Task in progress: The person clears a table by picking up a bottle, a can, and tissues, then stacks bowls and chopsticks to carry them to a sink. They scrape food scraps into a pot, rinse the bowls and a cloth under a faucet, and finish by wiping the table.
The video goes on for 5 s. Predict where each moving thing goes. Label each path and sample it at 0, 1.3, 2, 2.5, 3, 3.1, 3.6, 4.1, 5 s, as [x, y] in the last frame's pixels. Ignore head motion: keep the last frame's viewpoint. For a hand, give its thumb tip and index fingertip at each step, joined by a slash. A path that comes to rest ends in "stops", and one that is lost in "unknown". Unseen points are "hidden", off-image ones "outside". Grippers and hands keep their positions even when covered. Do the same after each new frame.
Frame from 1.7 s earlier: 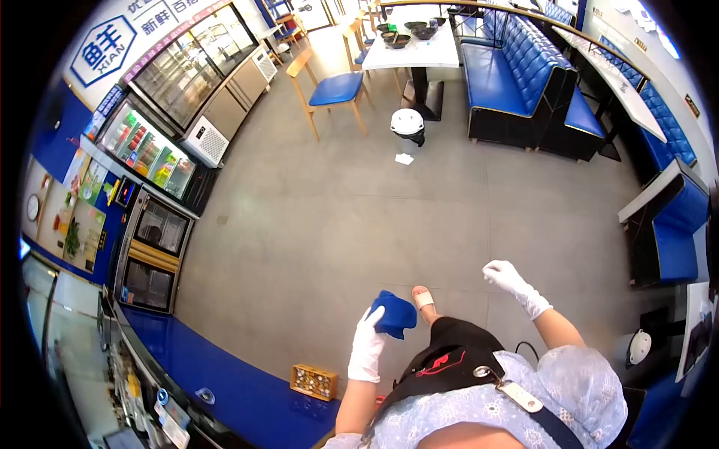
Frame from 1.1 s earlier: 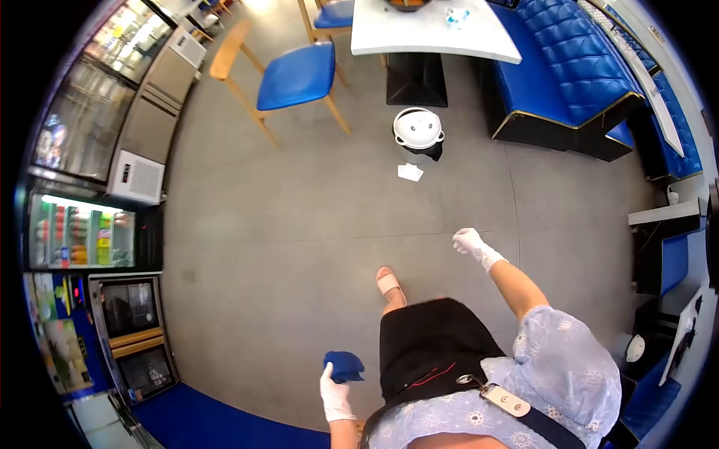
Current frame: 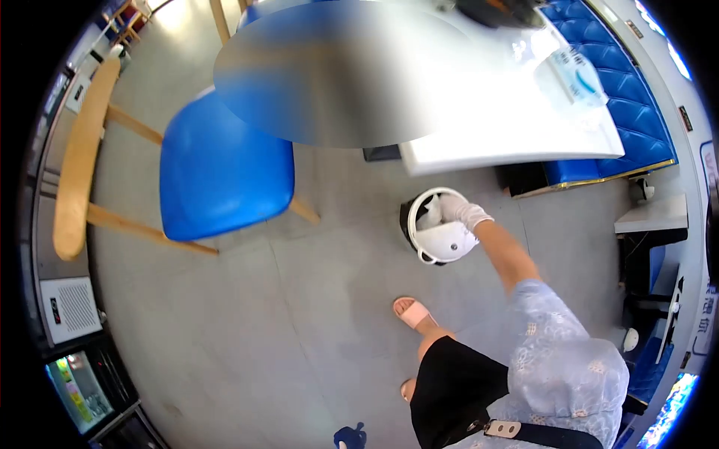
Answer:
blue cloth: [351, 437] [549, 96] [558, 103] stops
left hand: [339, 442]/[346, 433] outside outside outside outside outside outside unknown
right hand: [438, 206]/[436, 201] [582, 72]/[595, 66] unknown

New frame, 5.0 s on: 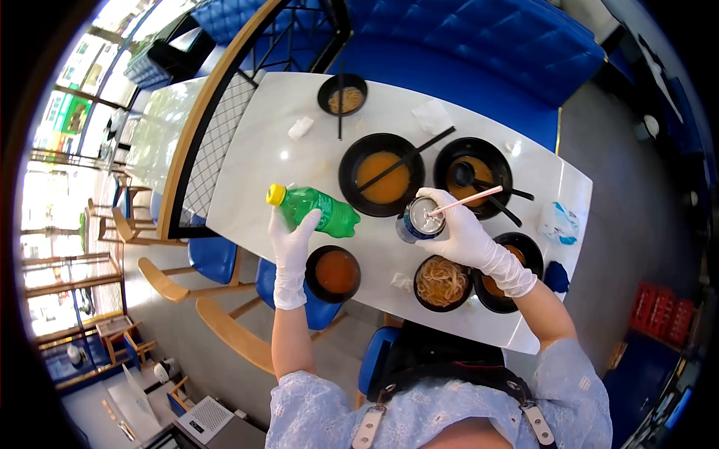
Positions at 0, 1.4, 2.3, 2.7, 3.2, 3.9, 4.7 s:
green plastic bottle: [315, 210] [608, 357] [529, 289] [596, 309] [579, 175] [567, 179] [567, 179]
blue drink can: [420, 220] [588, 330] [562, 344] [609, 309] [596, 196] [580, 173] [580, 173]
pink straw: [465, 201] [629, 345] hidden hidden hidden hidden hidden
blue and white tissue pack: [559, 223] [559, 223] [559, 223] [559, 223] [559, 223] [559, 223] [575, 231]
left hand: [314, 210]/[300, 189] [616, 357]/[618, 350] [533, 274]/[532, 275] [605, 310]/[606, 301] [594, 185]/[591, 172] [575, 199]/[565, 164] [564, 246]/[564, 242]
right hand: [422, 242]/[422, 193] [584, 343]/[594, 323] [558, 348]/[567, 335] [606, 315]/[617, 303] [596, 201]/[608, 186] [585, 207]/[599, 185] [614, 253]/[615, 242]

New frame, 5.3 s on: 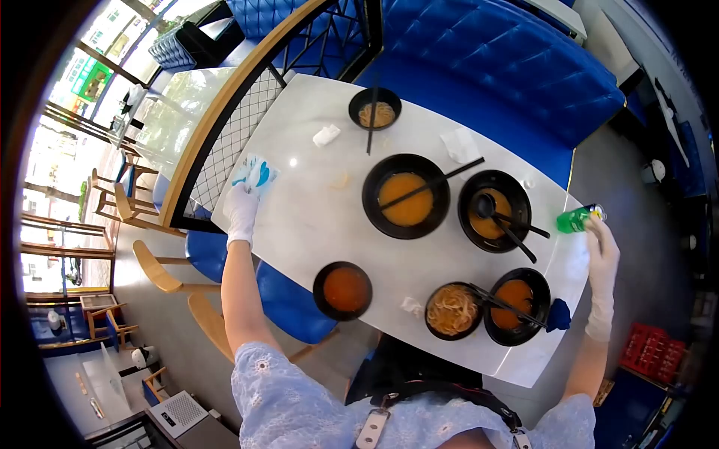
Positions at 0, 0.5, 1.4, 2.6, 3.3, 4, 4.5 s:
crumpled white tissue: [326, 136] [326, 136] [440, 123] [458, 137] [585, 283] hidden hidden
flat white tissue: [460, 145] [461, 145] [463, 146] [440, 145] [549, 267] hidden hidden
black chopsticks bunch: [372, 116] [372, 116] [525, 109] [542, 181] [612, 281] [573, 389] [543, 400]
left hand: [251, 190]/[248, 192] [253, 186]/[249, 174] [439, 126]/[444, 119] [464, 139]/[462, 138] [588, 286]/[601, 281] [555, 314]/[551, 307] [513, 302]/[511, 297]
right hand: [592, 233]/[593, 218] [383, 115]/[372, 104] [522, 114]/[524, 110] [541, 183]/[541, 181] [612, 284]/[604, 284] [580, 380]/[574, 380] [548, 392]/[543, 392]

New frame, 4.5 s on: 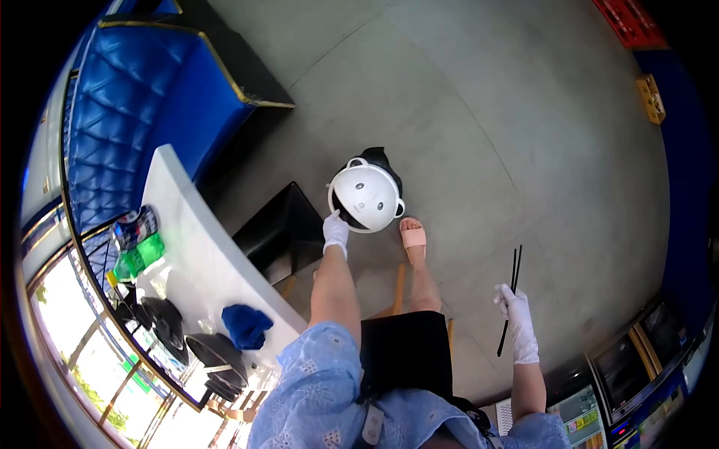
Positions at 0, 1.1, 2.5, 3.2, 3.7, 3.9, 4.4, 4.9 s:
black chopsticks bunch: [510, 301] [201, 415] [183, 389] [177, 377] [162, 381] [174, 388] [184, 399] [191, 403]
small black bowl (red soup): [220, 390] [220, 390] [220, 390] [220, 390] [220, 390] [220, 390] [214, 390] [173, 385]
left hand: [341, 219]/[339, 212] [215, 425]/[216, 418] [180, 389]/[182, 384] [179, 380]/[181, 374] [203, 407]/[202, 404] [220, 404]/[224, 398] [220, 403]/[220, 397] [175, 397]/[175, 390]
right hand: [505, 285]/[498, 289] [203, 404]/[195, 401] [150, 346]/[150, 344] [191, 395]/[193, 389] [184, 400]/[187, 400] [194, 403]/[199, 402] [207, 413]/[213, 413] [213, 417]/[218, 416]

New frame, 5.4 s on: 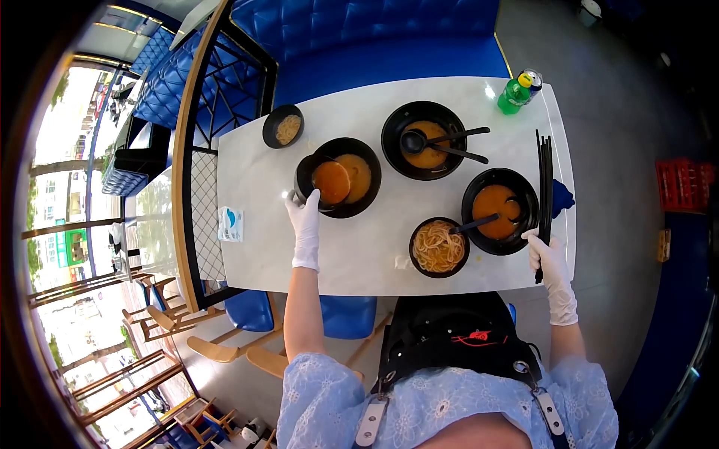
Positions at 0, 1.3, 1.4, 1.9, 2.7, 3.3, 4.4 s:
black chopsticks bunch: [544, 204] [505, 187] [498, 181] [503, 191] [413, 185] [489, 191] [502, 207]
small black bowl (red soup): [322, 182] [365, 245] stops
small black bowl (few noodles): [283, 126] [283, 126] [283, 126] [285, 128] [312, 159] [343, 240] [365, 249]
small black bowl (full of noodles): [438, 247] [438, 247] [438, 247] [438, 247] [438, 247] [438, 247] [430, 273]
left hand: [314, 191]/[296, 188] [352, 260]/[355, 259] [325, 243]/[328, 248] [282, 142]/[288, 140] [321, 179]/[288, 157] [330, 259]/[332, 253] [419, 299]/[424, 287]
right hand: [532, 236]/[527, 239] [498, 221]/[493, 224] [492, 219]/[488, 221] [490, 226]/[486, 227] [445, 219]/[448, 216] [504, 227]/[506, 229] [516, 250]/[515, 251]

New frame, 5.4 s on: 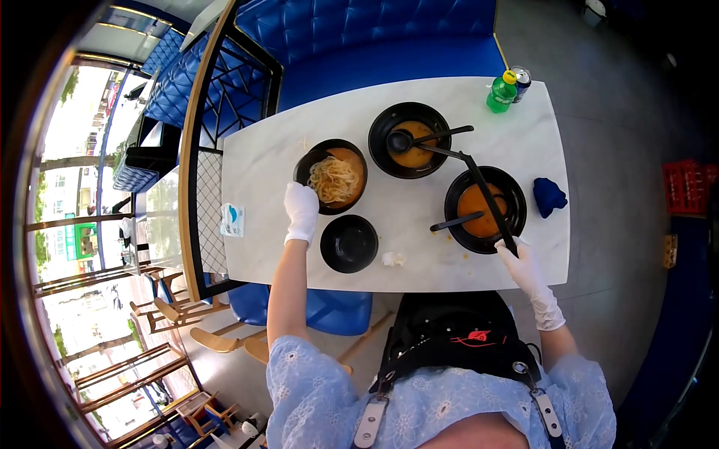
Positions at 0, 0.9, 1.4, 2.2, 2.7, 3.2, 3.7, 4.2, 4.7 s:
black chopsticks bunch: [491, 204] [511, 198] [524, 195] [521, 190] [522, 190] [519, 191] [527, 177] [415, 146] [407, 148]
small black bowl (full of noodles): [324, 180] [310, 201] [348, 244] stops
black ladle: [469, 218] [469, 218] [469, 218] [479, 216] [419, 168] [435, 145] [434, 145] [424, 132] [421, 134]
black ladle: [431, 137] [431, 137] [431, 137] [431, 137] [431, 137] [431, 137] [436, 154] [419, 145] [416, 146]
left hand: [302, 189]/[297, 191] [296, 224]/[302, 214] [322, 253]/[307, 245] [449, 229]/[445, 226] [397, 203]/[399, 201] [444, 173]/[444, 133] [434, 163]/[436, 140] [401, 168]/[405, 166] [397, 171]/[399, 160]
right hand: [501, 247]/[501, 249] [518, 243]/[518, 247] [525, 235]/[522, 241] [516, 225]/[519, 231] [516, 225]/[520, 237] [514, 228]/[515, 228] [527, 211]/[528, 212] [433, 160]/[439, 150] [441, 157]/[441, 154]

